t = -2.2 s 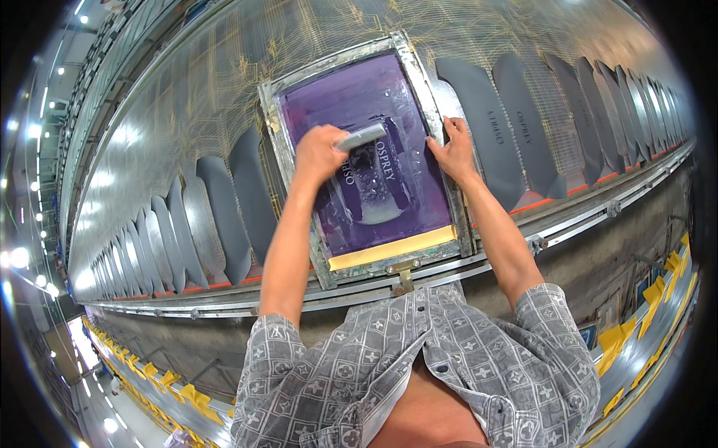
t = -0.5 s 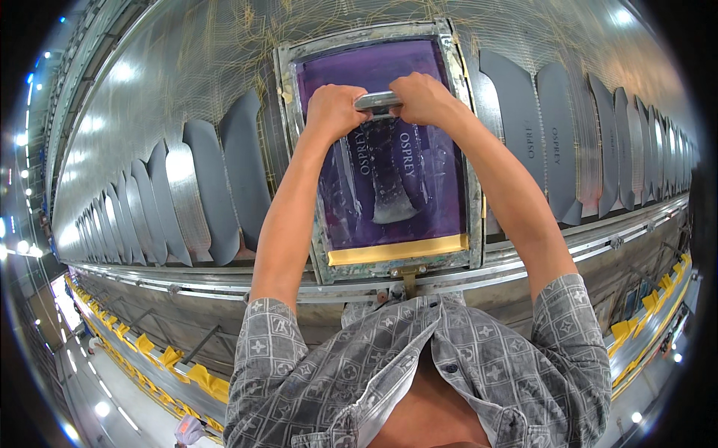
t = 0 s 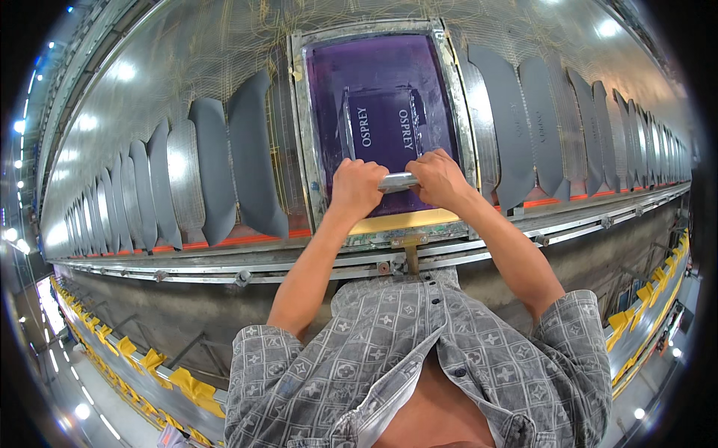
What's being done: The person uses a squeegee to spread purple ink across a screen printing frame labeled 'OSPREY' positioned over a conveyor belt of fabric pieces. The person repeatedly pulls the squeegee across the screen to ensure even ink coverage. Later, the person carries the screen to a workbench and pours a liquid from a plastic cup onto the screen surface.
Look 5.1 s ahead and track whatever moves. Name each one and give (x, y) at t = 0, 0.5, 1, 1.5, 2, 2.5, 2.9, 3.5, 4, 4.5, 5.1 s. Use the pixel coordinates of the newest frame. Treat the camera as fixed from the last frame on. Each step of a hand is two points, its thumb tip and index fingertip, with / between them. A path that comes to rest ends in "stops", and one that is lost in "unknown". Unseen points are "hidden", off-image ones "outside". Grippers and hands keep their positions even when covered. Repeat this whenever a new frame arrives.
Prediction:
metal squeegee: (397, 181) (382, 85) (401, 181) (385, 104) (380, 91) (402, 179) (388, 131) (374, 200) (243, 202) (242, 160) (247, 149)
purple OSPREY screen printing frame: (384, 129) (384, 129) (384, 129) (384, 129) (384, 129) (384, 129) (382, 130) (360, 124) (248, 151) (246, 157) (246, 157)
left hand: (378, 185)/(382, 181) (371, 95)/(366, 90) (380, 185)/(386, 180) (372, 111)/(367, 110) (373, 101)/(367, 98) (380, 191)/(389, 178) (369, 135)/(374, 126) (356, 207)/(363, 196) (232, 210)/(232, 198) (233, 171)/(228, 162) (237, 157)/(234, 153)
right hand: (417, 184)/(416, 177) (400, 93)/(402, 86) (418, 183)/(416, 176) (403, 112)/(406, 106) (401, 99)/(401, 94) (439, 126)/(455, 103) (450, 122)/(466, 102) (436, 113)/(453, 89) (303, 134)/(320, 109) (274, 133)/(293, 111) (264, 154)/(268, 147)

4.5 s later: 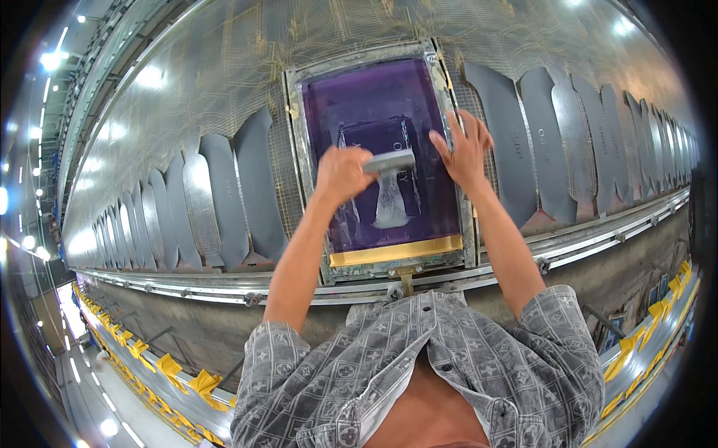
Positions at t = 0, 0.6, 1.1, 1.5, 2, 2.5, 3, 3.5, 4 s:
metal squeegee: (387, 162) (386, 150) (387, 161) (378, 114) (400, 210) (379, 119) (385, 154) (401, 218) (374, 123)
left hand: (375, 175)/(369, 163) (375, 158)/(372, 154) (374, 166)/(369, 163) (369, 127)/(360, 122) (385, 212)/(385, 207) (370, 130)/(362, 126) (378, 162)/(371, 158) (386, 225)/(388, 217) (360, 132)/(361, 123)
right hand: (428, 136)/(445, 115) (405, 158)/(408, 150) (408, 161)/(407, 155) (402, 122)/(403, 117) (422, 209)/(419, 204) (401, 124)/(401, 120) (408, 160)/(407, 155) (450, 139)/(473, 121) (449, 144)/(467, 122)

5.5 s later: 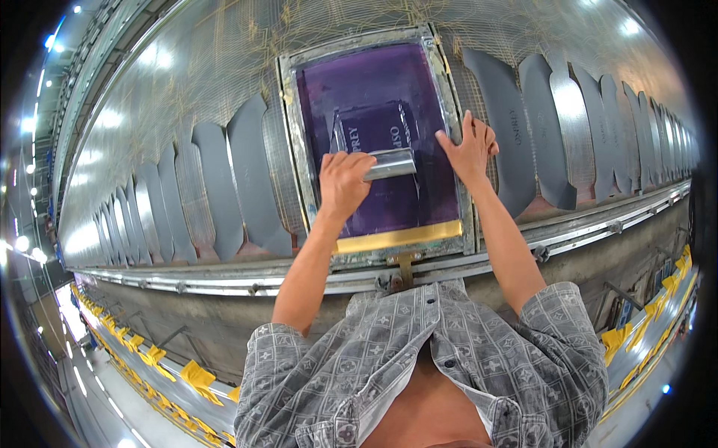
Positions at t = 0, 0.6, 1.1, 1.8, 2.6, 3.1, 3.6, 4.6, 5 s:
metal squeegee: (387, 164) (376, 124) (382, 134) (383, 148) (372, 105) (377, 125) (397, 201) (355, 219) (256, 221)
purple OSPREY screen printing frame: (378, 146) (378, 146) (378, 146) (378, 146) (378, 146) (378, 146) (378, 146) (341, 145) (255, 169)
left hand: (366, 172)/(373, 161) (368, 134)/(364, 127) (368, 140)/(364, 140) (375, 155)/(369, 151) (363, 117)/(355, 112) (370, 136)/(361, 130) (381, 210)/(383, 200) (339, 229)/(347, 216) (247, 230)/(246, 219)
right hand: (445, 135)/(465, 116) (398, 133)/(398, 126) (401, 138)/(401, 131) (405, 150)/(402, 144) (395, 115)/(393, 110) (398, 133)/(396, 127) (440, 126)/(466, 100) (411, 124)/(429, 99) (304, 151)/(319, 126)

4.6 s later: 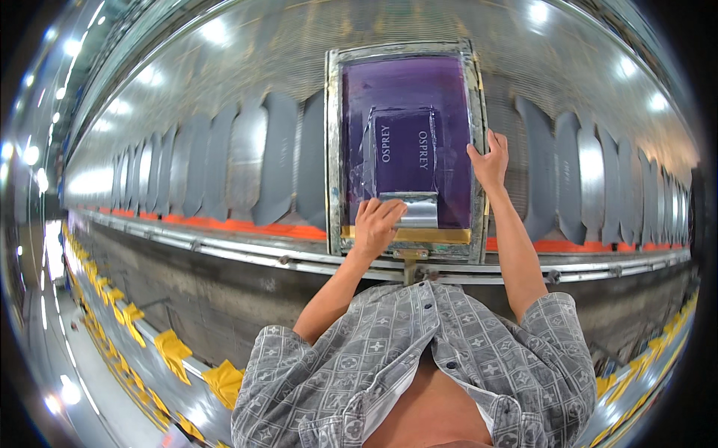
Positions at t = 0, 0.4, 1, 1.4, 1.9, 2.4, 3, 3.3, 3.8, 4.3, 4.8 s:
metal squeegee: (409, 212) (309, 194) (315, 134) (318, 118) (315, 194) (318, 116) (322, 195) (317, 176) (319, 115) (314, 189) (310, 170)
purple OSPREY screen printing frame: (406, 148) (316, 149) (312, 151) (312, 151) (312, 151) (312, 151) (312, 151) (312, 151) (312, 151) (312, 151) (326, 153)
left hand: (391, 218)/(404, 206) (295, 201)/(299, 188) (303, 144)/(300, 135) (308, 128)/(304, 120) (302, 196)/(301, 190) (309, 127)/(304, 120) (307, 193)/(307, 191) (306, 181)/(301, 176) (310, 125)/(304, 119) (302, 194)/(303, 185) (298, 174)/(301, 165)
right hand: (469, 145)/(487, 129) (371, 144)/(391, 127) (331, 123)/(346, 112) (330, 130)/(334, 124) (329, 198)/(331, 193) (333, 125)/(334, 120) (335, 197)/(330, 191) (331, 181)/(332, 176) (334, 125)/(334, 120) (318, 192)/(328, 177) (379, 149)/(399, 135)

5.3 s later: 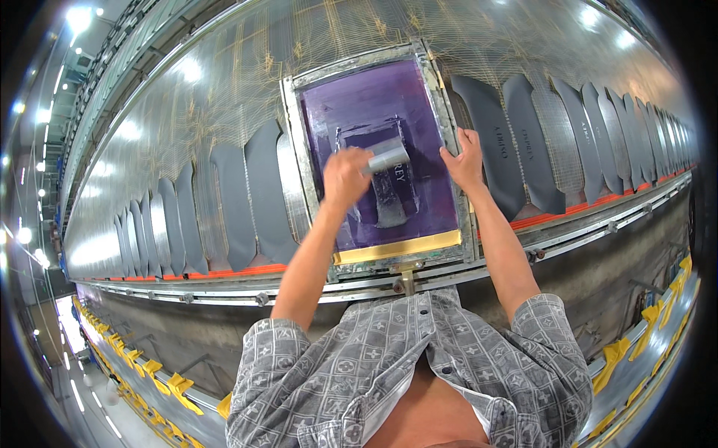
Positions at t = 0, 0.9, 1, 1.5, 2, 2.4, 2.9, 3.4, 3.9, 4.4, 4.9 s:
metal squeegee: (383, 157) (266, 237) (266, 236) (260, 231) (253, 235) (252, 239) (248, 237) (253, 237) (249, 243) (242, 245) (240, 246)
purple OSPREY screen printing frame: (376, 159) (269, 185) (270, 185) (269, 189) stops
left hand: (367, 170)/(371, 158) (252, 246)/(256, 233) (254, 244)/(257, 232) (250, 238)/(252, 228) (243, 241)/(247, 230) (239, 247)/(244, 233) (237, 246)/(242, 232) (238, 244)/(244, 230) (233, 249)/(241, 235) (236, 248)/(237, 237) (236, 249)/(235, 238)
right hand: (442, 149)/(457, 129) (312, 177)/(326, 155) (314, 178)/(328, 157) (303, 183)/(322, 159) (298, 193)/(313, 168) (470, 257)/(471, 253) (479, 267)/(477, 258) (479, 260)/(479, 257) (490, 259)/(490, 254) (490, 265)/(489, 261) (486, 266)/(486, 263)

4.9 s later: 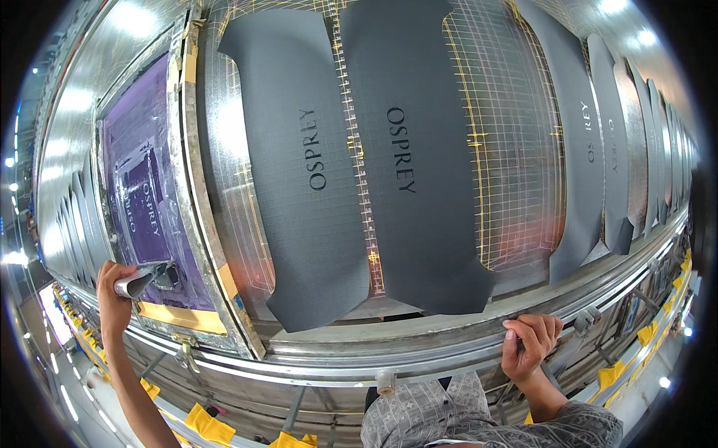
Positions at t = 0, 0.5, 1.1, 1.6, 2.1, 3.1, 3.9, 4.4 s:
metal squeegee: (137, 281) (138, 280) (143, 279) (143, 281) (147, 286) (150, 194) (172, 270) (149, 147)
left hand: (134, 286)/(129, 271) (133, 285)/(129, 270) (133, 291)/(130, 272) (134, 290)/(131, 272) (134, 291)/(135, 274) (142, 213)/(134, 205) (158, 263)/(157, 258) (143, 165)/(136, 158)
right hand: (508, 332)/(508, 327) (512, 332)/(513, 324) (516, 331)/(517, 322) (519, 327)/(519, 322) (521, 326)/(521, 319) (137, 217)/(135, 166) (187, 268)/(177, 256) (161, 152)/(162, 143)

